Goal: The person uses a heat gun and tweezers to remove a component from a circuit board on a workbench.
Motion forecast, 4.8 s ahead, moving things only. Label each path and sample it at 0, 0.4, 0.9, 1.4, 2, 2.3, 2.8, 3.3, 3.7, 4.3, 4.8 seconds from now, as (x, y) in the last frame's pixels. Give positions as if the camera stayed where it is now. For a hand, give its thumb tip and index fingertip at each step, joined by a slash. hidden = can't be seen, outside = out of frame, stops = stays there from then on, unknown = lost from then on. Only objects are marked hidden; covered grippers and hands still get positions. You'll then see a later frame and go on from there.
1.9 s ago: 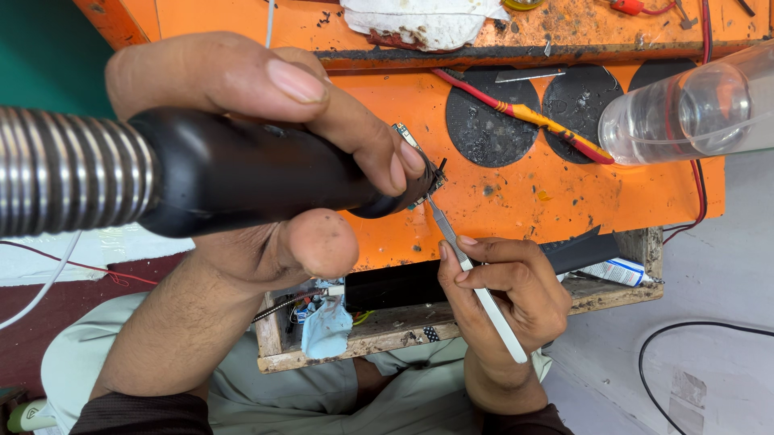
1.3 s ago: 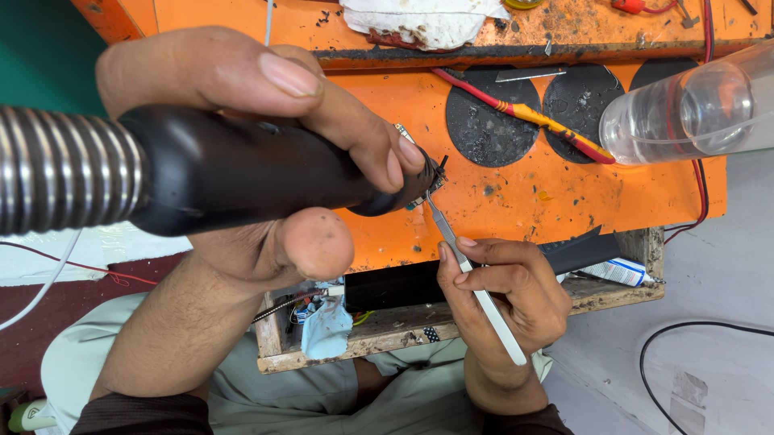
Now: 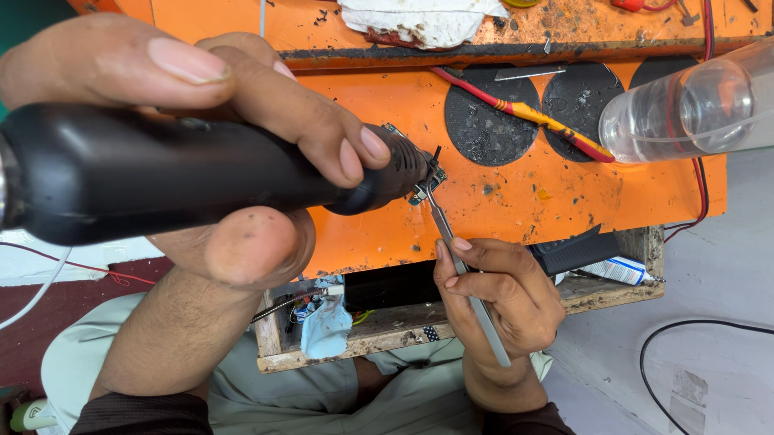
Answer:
black heat gun: (193, 172) (198, 173) (182, 172) (173, 164) (173, 162) (175, 157) (176, 155) (185, 162) (188, 172) (210, 185) (224, 189)
left hand: (280, 238)/(203, 64) (281, 232)/(187, 63) (274, 221)/(200, 52) (241, 252)/(171, 45) (236, 252)/(184, 46) (239, 240)/(176, 39) (240, 246)/(154, 24) (256, 249)/(206, 41) (273, 219)/(207, 48) (285, 282)/(221, 88) (264, 259)/(258, 93)

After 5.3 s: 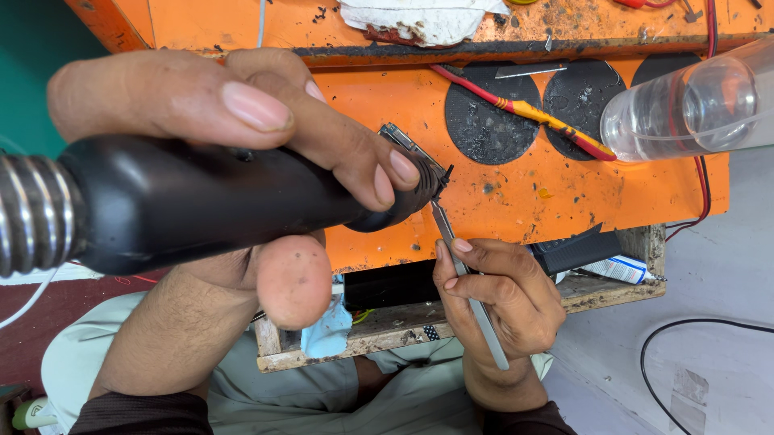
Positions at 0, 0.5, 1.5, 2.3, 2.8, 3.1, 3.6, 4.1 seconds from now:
black heat gun: (242, 199) (254, 205) (222, 197) (215, 183) (209, 175) (215, 173) (214, 174) (196, 159)
curved metal tweezers: (467, 280) (467, 283) (461, 282) (487, 273) (519, 267) (516, 264) (510, 267) (530, 252)
left hand: (303, 264)/(274, 113) (266, 277)/(278, 101) (277, 263)/(274, 110) (273, 251)/(237, 88) (280, 259)/(228, 81) (283, 254)/(216, 68) (279, 258)/(218, 71) (276, 223)/(199, 62)
right hand: (439, 251)/(457, 280) (440, 250)/(455, 281) (434, 249)/(450, 283) (457, 245)/(485, 265) (485, 253)/(520, 266) (482, 252)/(517, 260) (478, 253)/(513, 260) (494, 240)/(523, 241)

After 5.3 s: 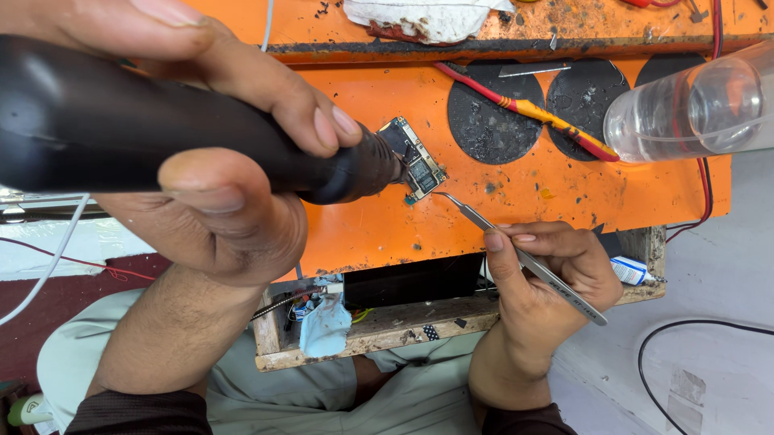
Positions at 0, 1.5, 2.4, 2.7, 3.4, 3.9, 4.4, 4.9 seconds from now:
black heat gun: (175, 133) (180, 135) (186, 139) (187, 146) (191, 155) stops
curved metal tweezers: (525, 257) (508, 253) (501, 251) (501, 251) (496, 255) (495, 256) (493, 257) (484, 263)
small circuit board: (410, 158) (409, 160) (430, 148) stops
left hand: (233, 213)/(182, 49) (231, 210)/(185, 55) (223, 227)/(224, 69) (220, 226)/(271, 108) (227, 237)/(285, 138) (181, 250)/(274, 138) (164, 251)/(272, 149) (183, 251)/(278, 137)
right hand: (499, 230)/(524, 248) (479, 234)/(510, 236) (473, 234)/(500, 239) (472, 235)/(501, 240) (462, 240)/(495, 243) (459, 239)/(494, 242) (460, 243)/(493, 242) (441, 253)/(485, 251)

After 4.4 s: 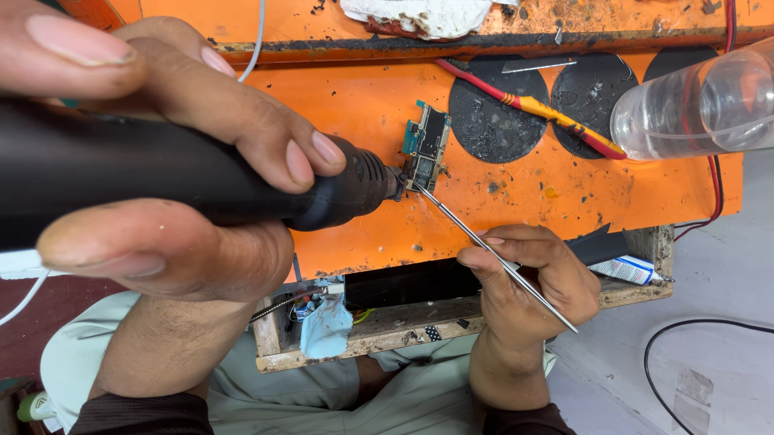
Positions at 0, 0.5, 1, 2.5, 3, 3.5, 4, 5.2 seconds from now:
black heat gun: (163, 172) (162, 167) (161, 156) (162, 141) (162, 142) (163, 141) (165, 143) (156, 143)
curved metal tweezers: (496, 257) (485, 264) (469, 273) (500, 243) (499, 241) (482, 246) (470, 245) (474, 245)
small circuit board: (427, 146) (422, 147) (407, 151) (400, 160) (400, 160) (400, 160) (395, 157) (397, 149)
left hand: (120, 282)/(259, 153) (140, 282)/(265, 141) (190, 253)/(274, 144) (235, 232)/(188, 25) (234, 226)/(183, 21) (233, 226)/(170, 26) (233, 234)/(177, 34) (225, 241)/(119, 23)
right hand: (461, 243)/(496, 242) (441, 254)/(487, 251) (421, 265)/(467, 261) (484, 228)/(506, 234) (483, 226)/(503, 235) (463, 229)/(489, 238) (452, 231)/(472, 239) (452, 233)/(473, 247)

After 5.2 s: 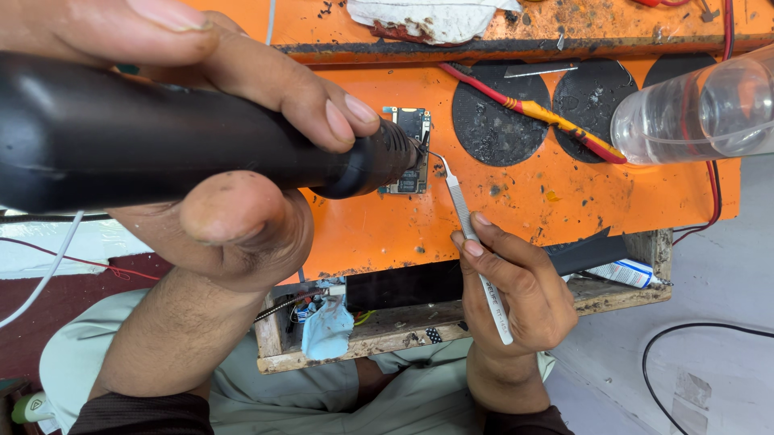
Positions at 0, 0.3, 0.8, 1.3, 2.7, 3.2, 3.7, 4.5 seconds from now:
left hand: (246, 234)/(149, 28) (246, 231)/(144, 29) (242, 226)/(176, 19) (239, 229)/(171, 18) (249, 239)/(235, 55) (245, 244)/(234, 60) (247, 238)/(252, 72) (242, 242)/(214, 45)

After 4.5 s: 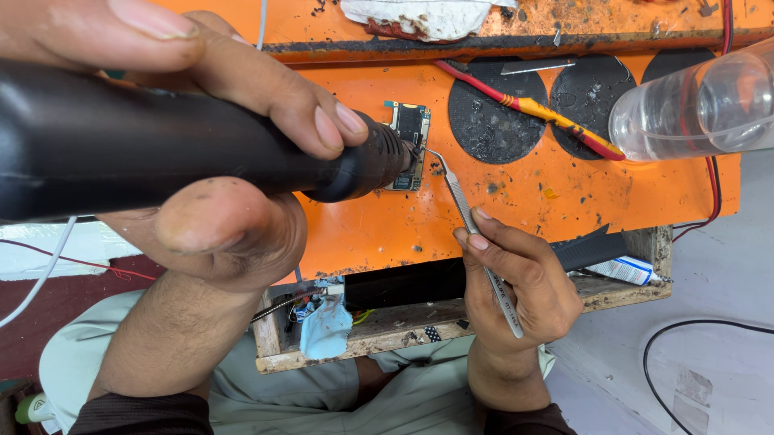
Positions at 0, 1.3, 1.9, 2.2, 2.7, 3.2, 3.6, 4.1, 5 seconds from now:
left hand: (228, 246)/(202, 42) (236, 234)/(183, 21) (246, 224)/(205, 29) (236, 224)/(200, 23) (228, 236)/(213, 34) (228, 232)/(209, 30) (225, 238)/(245, 61) (234, 219)/(250, 57) (225, 231)/(204, 30)

